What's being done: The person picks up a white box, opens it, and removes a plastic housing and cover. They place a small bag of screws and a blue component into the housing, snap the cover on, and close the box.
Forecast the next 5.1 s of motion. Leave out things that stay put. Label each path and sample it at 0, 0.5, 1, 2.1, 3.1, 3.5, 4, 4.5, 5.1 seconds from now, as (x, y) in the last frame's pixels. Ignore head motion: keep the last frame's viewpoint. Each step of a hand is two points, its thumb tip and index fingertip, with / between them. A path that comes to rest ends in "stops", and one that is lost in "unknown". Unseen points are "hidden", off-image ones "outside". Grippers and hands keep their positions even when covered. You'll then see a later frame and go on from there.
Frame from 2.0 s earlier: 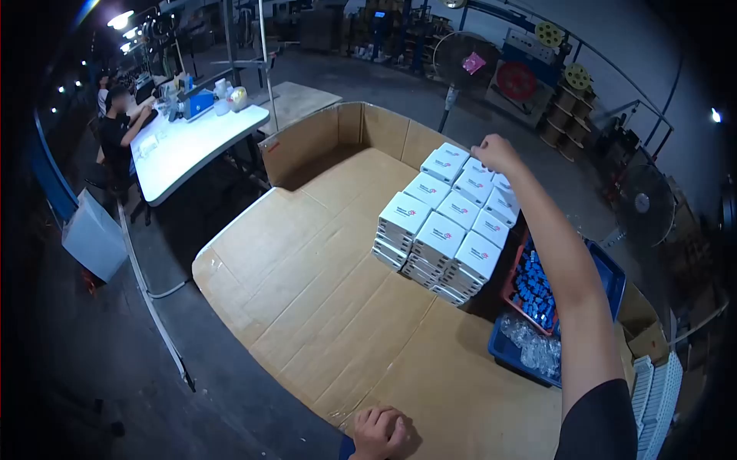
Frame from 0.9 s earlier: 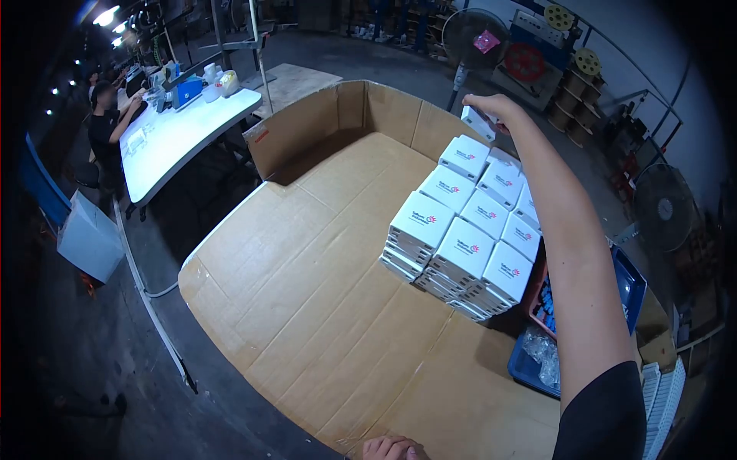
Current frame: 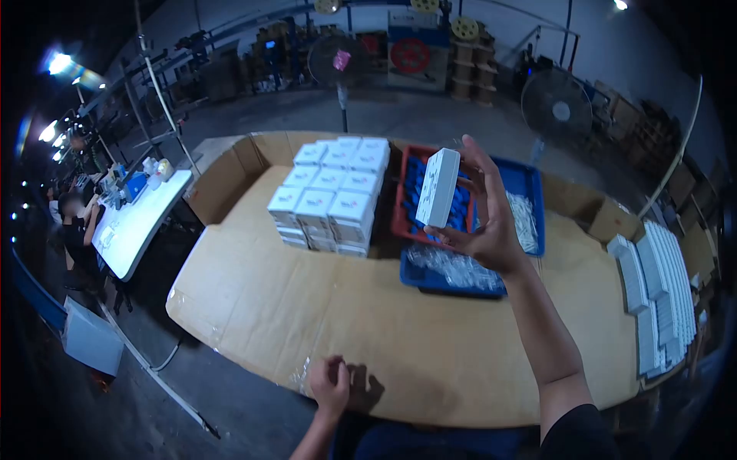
white plastic housing base: (434, 189) (462, 364) (464, 372) (455, 375) (450, 375) (449, 369) (450, 372) (448, 367) (443, 384)
white square plastic cover: (444, 189) (466, 364) (470, 372) (460, 375) (455, 375) (454, 370) (454, 373) (454, 366) (448, 384)
left hand: (343, 365)/(340, 361) (434, 357)/(451, 361) (461, 365)/(470, 373) (451, 369)/(463, 374) (454, 372)/(451, 355) (452, 373)/(446, 344) (453, 380)/(444, 351) (462, 388)/(438, 346) (455, 403)/(441, 360)
right hand: (429, 232)/(459, 148) (462, 387)/(470, 344) (465, 393)/(473, 357) (465, 394)/(462, 360) (464, 393)/(466, 358) (451, 396)/(461, 366) (457, 396)/(460, 371) (464, 379)/(459, 361) (447, 390)/(444, 369)

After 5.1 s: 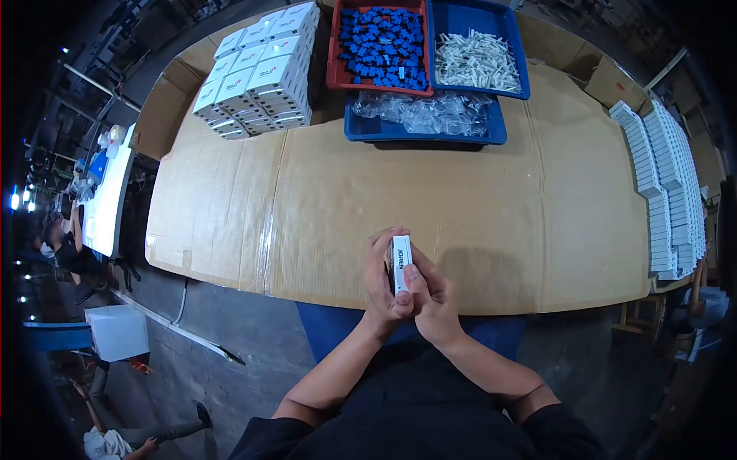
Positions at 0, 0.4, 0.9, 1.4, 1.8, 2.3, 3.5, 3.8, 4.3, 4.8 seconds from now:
white plastic housing base: (400, 263) (398, 270) (378, 246) (412, 268) (418, 255) (399, 248) (389, 251) (388, 251) (415, 252) (404, 242)
white square plastic cover: (407, 262) (405, 269) (387, 245) (421, 269) (429, 253) (412, 249) (399, 253) (399, 253) (423, 250) (410, 244)
left hand: (412, 292)/(394, 229) (396, 296)/(392, 237) (364, 252)/(382, 213) (395, 243)/(433, 244) (401, 244)/(432, 244) (396, 237)/(400, 218) (387, 243)/(408, 257) (384, 245)/(405, 244) (433, 287)/(400, 218) (403, 246)/(397, 217)
right hand: (407, 271)/(404, 241) (413, 272)/(401, 249) (405, 296)/(404, 241) (410, 298)/(415, 240) (432, 288)/(427, 229) (423, 276)/(419, 236) (413, 272)/(408, 246) (414, 274)/(409, 246) (429, 248)/(418, 240) (414, 273)/(416, 238)

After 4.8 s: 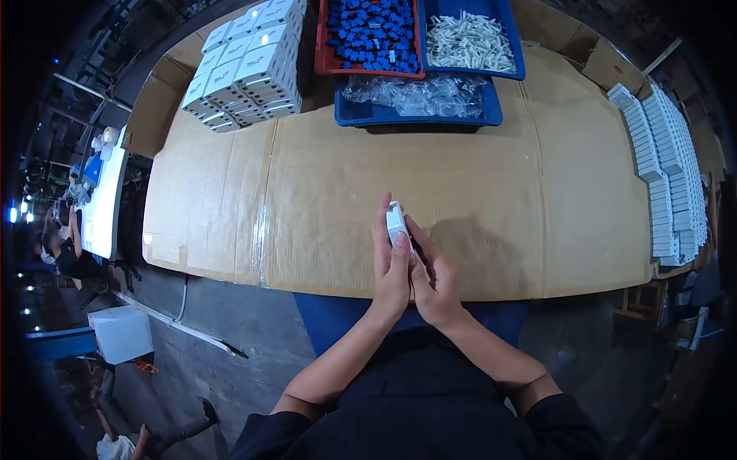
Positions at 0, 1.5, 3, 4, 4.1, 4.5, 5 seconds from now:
white plastic housing base: (397, 227) (396, 254) (409, 258) (380, 208) (379, 209) (372, 214) (406, 230)
white square plastic cover: (404, 229) (402, 248) (422, 263) (397, 212) (395, 213) (387, 216) (412, 228)
left hand: (397, 232)/(390, 201) (409, 284)/(391, 215) (393, 243)/(428, 234) (385, 207)/(398, 200) (384, 207)/(400, 204) (373, 215)/(390, 205) (419, 257)/(385, 188)
right hand: (409, 259)/(410, 223) (403, 253)/(405, 227) (411, 307)/(421, 230) (415, 238)/(409, 203) (413, 235)/(406, 206) (404, 239)/(395, 209) (416, 230)/(406, 212)

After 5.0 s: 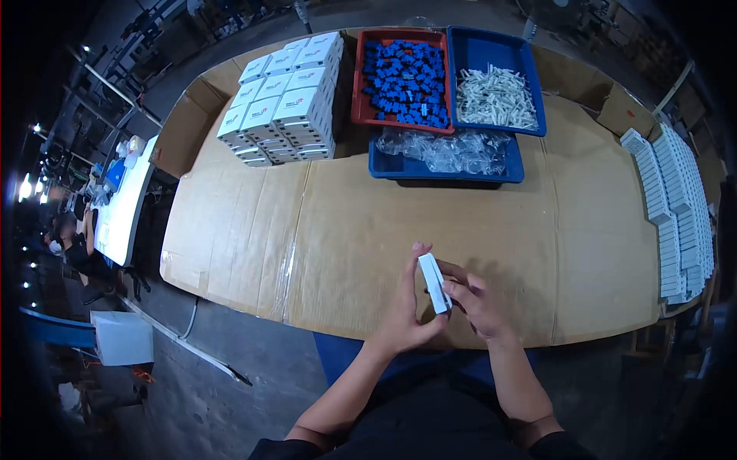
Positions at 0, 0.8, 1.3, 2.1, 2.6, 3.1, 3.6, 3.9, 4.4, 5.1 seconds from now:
white plastic housing base: (433, 284) (418, 278) (416, 286) (442, 296) (430, 298) (424, 292) (429, 309) (440, 303) (410, 281) (419, 243)
white square plastic cover: (439, 282) (425, 278) (430, 286) (450, 292) (438, 296) (434, 289) (442, 310) (483, 283) (485, 295) (481, 255)
left hand: (444, 309)/(417, 244) (403, 289)/(411, 248) (403, 298)/(416, 254) (458, 321)/(440, 264) (428, 314)/(426, 269) (401, 269)/(435, 264) (413, 284)/(447, 288) (418, 281)/(457, 285) (398, 305)/(393, 281) (428, 286)/(426, 260)
right hand: (443, 285)/(434, 266) (425, 309)/(435, 273) (431, 315)/(439, 281) (446, 293)/(446, 271) (439, 298)/(433, 279) (431, 326)/(444, 268) (434, 336)/(436, 293) (483, 302)/(477, 261) (472, 319)/(485, 300) (496, 174)/(501, 172)

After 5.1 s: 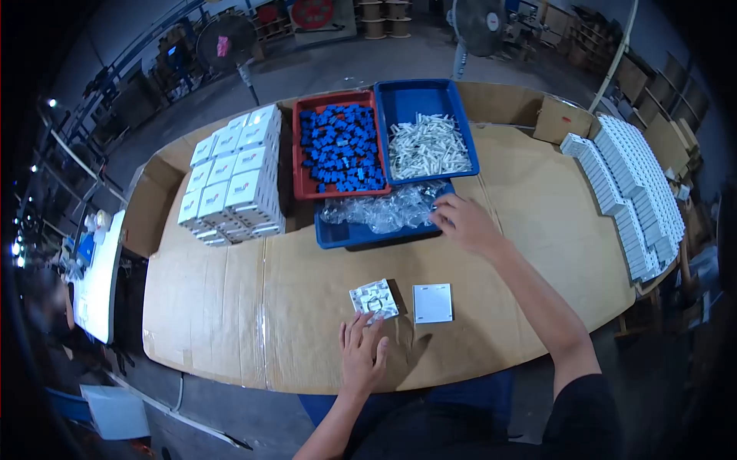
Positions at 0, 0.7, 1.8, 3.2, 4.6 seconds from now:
small clear plastic bag: hidden (413, 214) (394, 319) (401, 316) (410, 340)
left hand: (387, 339)/(381, 317) (375, 340)/(371, 326) (374, 314)/(382, 313) (397, 331)/(399, 329) (406, 349)/(406, 329)
right hand: (431, 227)/(437, 223) (414, 215)/(415, 215) (417, 322)/(411, 317) (414, 330)/(411, 323) (415, 332)/(417, 327)

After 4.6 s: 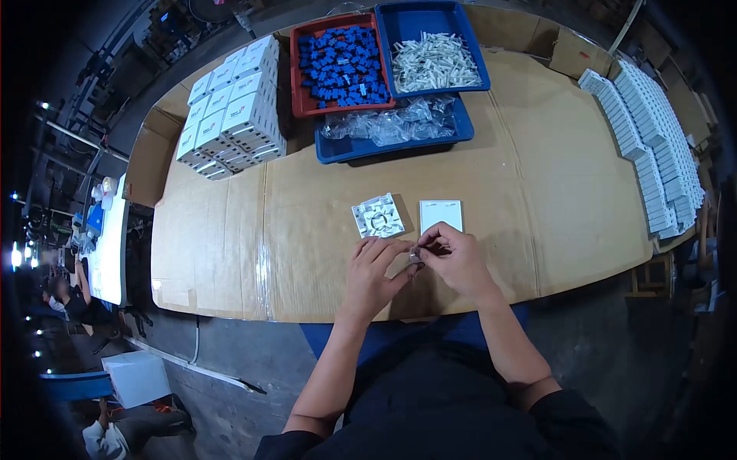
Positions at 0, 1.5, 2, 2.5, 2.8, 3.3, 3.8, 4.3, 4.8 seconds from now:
small clear plastic bag: (415, 256) (395, 267) (395, 262) (388, 261) (388, 226) (404, 260) (417, 267) (411, 273) (405, 270)
small white wall plug: hidden hidden (441, 65) (446, 73) (401, 190) (401, 242) hidden hidden hidden
left hand: (411, 267)/(409, 244) (386, 245)/(405, 272) (385, 243)/(410, 259) (372, 240)/(404, 251) (367, 210)/(401, 216) (392, 243)/(419, 251) (398, 260)/(428, 263) (399, 263)/(428, 264) (389, 251)/(416, 256)
right hand: (421, 248)/(422, 242) (453, 78)/(450, 76) (446, 65)/(438, 64) (456, 72)/(451, 69) (406, 190)/(406, 185) (409, 243)/(399, 244) (410, 259)/(392, 257) (399, 272)/(387, 267) (455, 89)/(451, 83)

